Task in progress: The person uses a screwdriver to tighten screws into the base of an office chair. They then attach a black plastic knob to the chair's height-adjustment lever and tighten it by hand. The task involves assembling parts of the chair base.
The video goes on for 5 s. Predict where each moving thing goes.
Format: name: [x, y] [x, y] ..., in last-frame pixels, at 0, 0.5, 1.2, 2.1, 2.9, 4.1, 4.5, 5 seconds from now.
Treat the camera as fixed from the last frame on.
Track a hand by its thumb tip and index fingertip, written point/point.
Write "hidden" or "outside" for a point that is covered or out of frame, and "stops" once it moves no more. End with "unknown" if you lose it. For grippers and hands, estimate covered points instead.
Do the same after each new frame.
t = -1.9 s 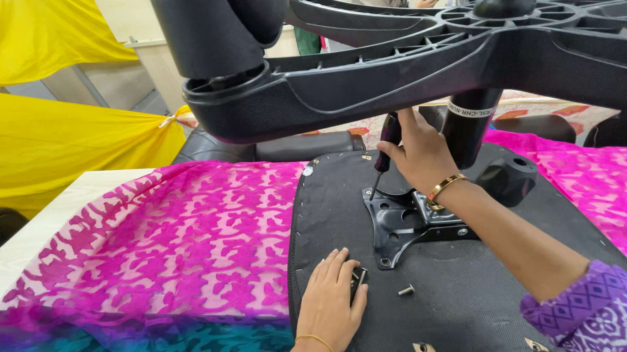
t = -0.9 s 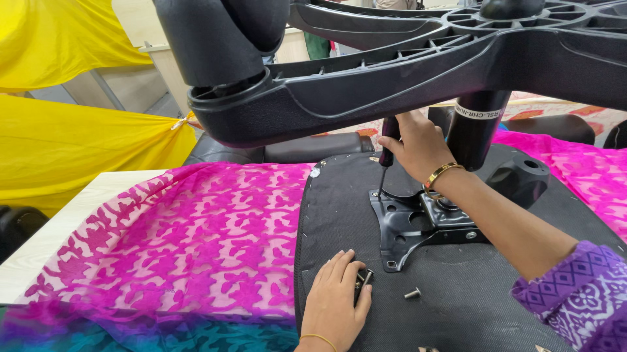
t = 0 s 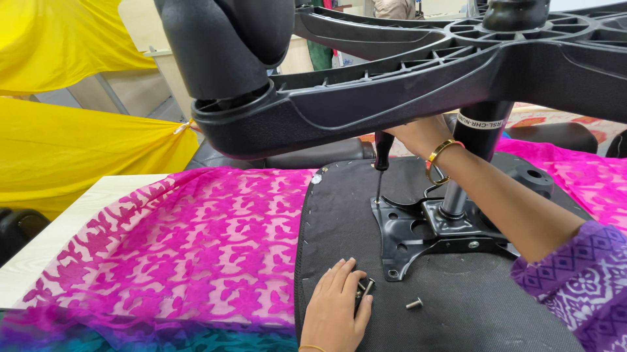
black-handled screwdriver: [382, 162] [383, 164] [383, 162] [385, 164] [375, 170] stops
left hand: [367, 297]/[360, 274] [368, 297]/[359, 274] [367, 297]/[360, 274] [369, 299]/[360, 270] [380, 166]/[368, 149] [387, 176]/[368, 157] [388, 174]/[367, 158] [390, 174]/[366, 162]
right hand: [374, 122]/[383, 114] [382, 121]/[385, 119] [381, 122]/[385, 120] [387, 118]/[397, 128] [400, 163]/[398, 147] [440, 135]/[507, 105] stops

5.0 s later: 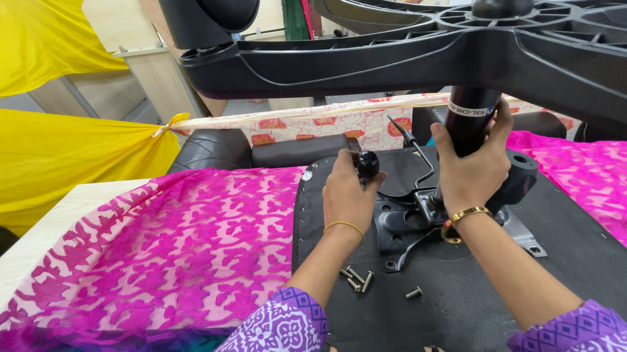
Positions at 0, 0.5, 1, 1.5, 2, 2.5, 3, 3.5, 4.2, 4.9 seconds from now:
black-handled screwdriver: [367, 172] [364, 173] [364, 174] [360, 174] [369, 169] [377, 155] [377, 156] [386, 145] [388, 143] [384, 145]
left hand: [385, 172]/[360, 161] [380, 174]/[355, 162] [381, 174]/[354, 162] [373, 172]/[349, 164] [365, 204]/[347, 179] [368, 248]/[356, 234] [366, 246]/[355, 232] [399, 143]/[377, 104] [403, 140]/[385, 123] [400, 144]/[381, 125]
right hand: [432, 129]/[499, 100] [436, 137]/[486, 111] [438, 138]/[483, 116] [341, 186]/[368, 158] [375, 144]/[371, 129] [387, 121]/[385, 110] [389, 124]/[389, 117] [396, 132]/[387, 125] [432, 118]/[472, 115] [448, 116]/[479, 103]

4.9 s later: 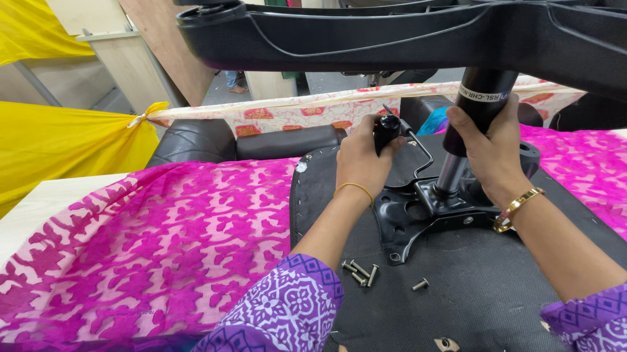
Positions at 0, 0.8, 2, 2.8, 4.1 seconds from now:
black-handled screwdriver: [384, 140] [377, 140] [365, 147] [374, 142] [375, 141]
left hand: [402, 138]/[381, 119] [397, 141]/[371, 127] [380, 146]/[357, 132] [392, 144]/[368, 125] [389, 142]/[372, 122]
right hand: [450, 109]/[480, 97] [441, 122]/[491, 106] [366, 124]/[359, 112] [377, 125]/[369, 112] [382, 122]/[372, 104]

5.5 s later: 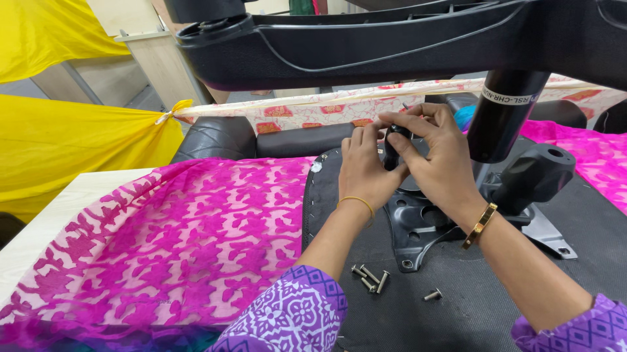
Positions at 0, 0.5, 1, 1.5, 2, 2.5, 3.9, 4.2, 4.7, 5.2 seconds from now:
black-handled screwdriver: [392, 154] [392, 156] [391, 156] [396, 150] [397, 147] [400, 145] [342, 253] [353, 261] stops
left hand: [408, 160]/[386, 127] [406, 163]/[384, 138] [410, 164]/[379, 143] [409, 154]/[389, 133] [413, 152]/[397, 124] [408, 154]/[399, 121] [324, 214]/[296, 215] [350, 231]/[305, 205] [350, 230]/[314, 207] [352, 230]/[316, 206]
right hand: [391, 139]/[384, 117] [391, 144]/[387, 116] [376, 154]/[378, 124] [397, 141]/[394, 116] [411, 133]/[395, 113] [415, 129]/[397, 113] [369, 195]/[370, 181] [368, 183]/[370, 177] [375, 180]/[371, 180] [371, 184]/[361, 180]

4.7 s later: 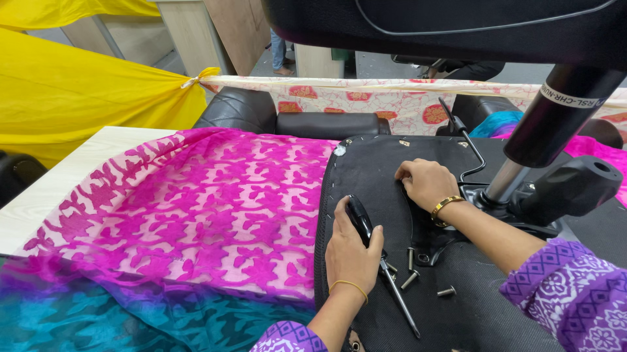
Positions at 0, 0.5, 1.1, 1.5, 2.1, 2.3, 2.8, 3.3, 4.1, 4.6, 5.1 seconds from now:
left hand: [378, 228]/[341, 199] [379, 228]/[344, 198] [380, 229]/[345, 199] [380, 226]/[347, 198] [384, 230]/[351, 199] [384, 230]/[349, 199] [384, 229]/[349, 198] [386, 231]/[353, 201] stops
right hand: [405, 178]/[400, 178] [400, 182]/[390, 177] [404, 178]/[399, 176] [409, 182]/[394, 178] [404, 176]/[417, 172] [405, 179]/[417, 178] [408, 179]/[417, 174] [410, 176]/[418, 171] [407, 182]/[411, 176] stops

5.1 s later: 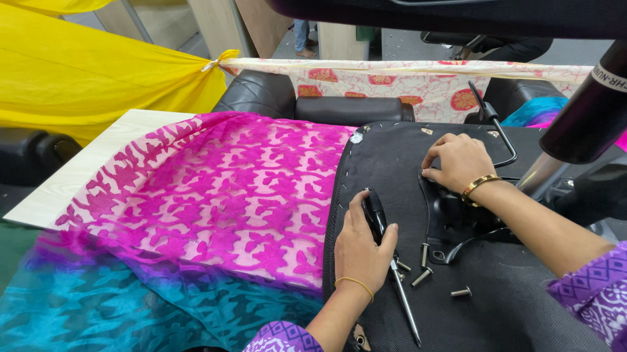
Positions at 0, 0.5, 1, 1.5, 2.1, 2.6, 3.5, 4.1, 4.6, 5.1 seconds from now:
right hand: [424, 175]/[428, 169] [418, 173]/[413, 170] [418, 175]/[430, 167] [423, 178]/[428, 171] [423, 178]/[417, 173] [421, 177]/[420, 171] [423, 180]/[426, 173] [424, 180]/[418, 175] [423, 178]/[427, 172] [422, 177]/[431, 172]

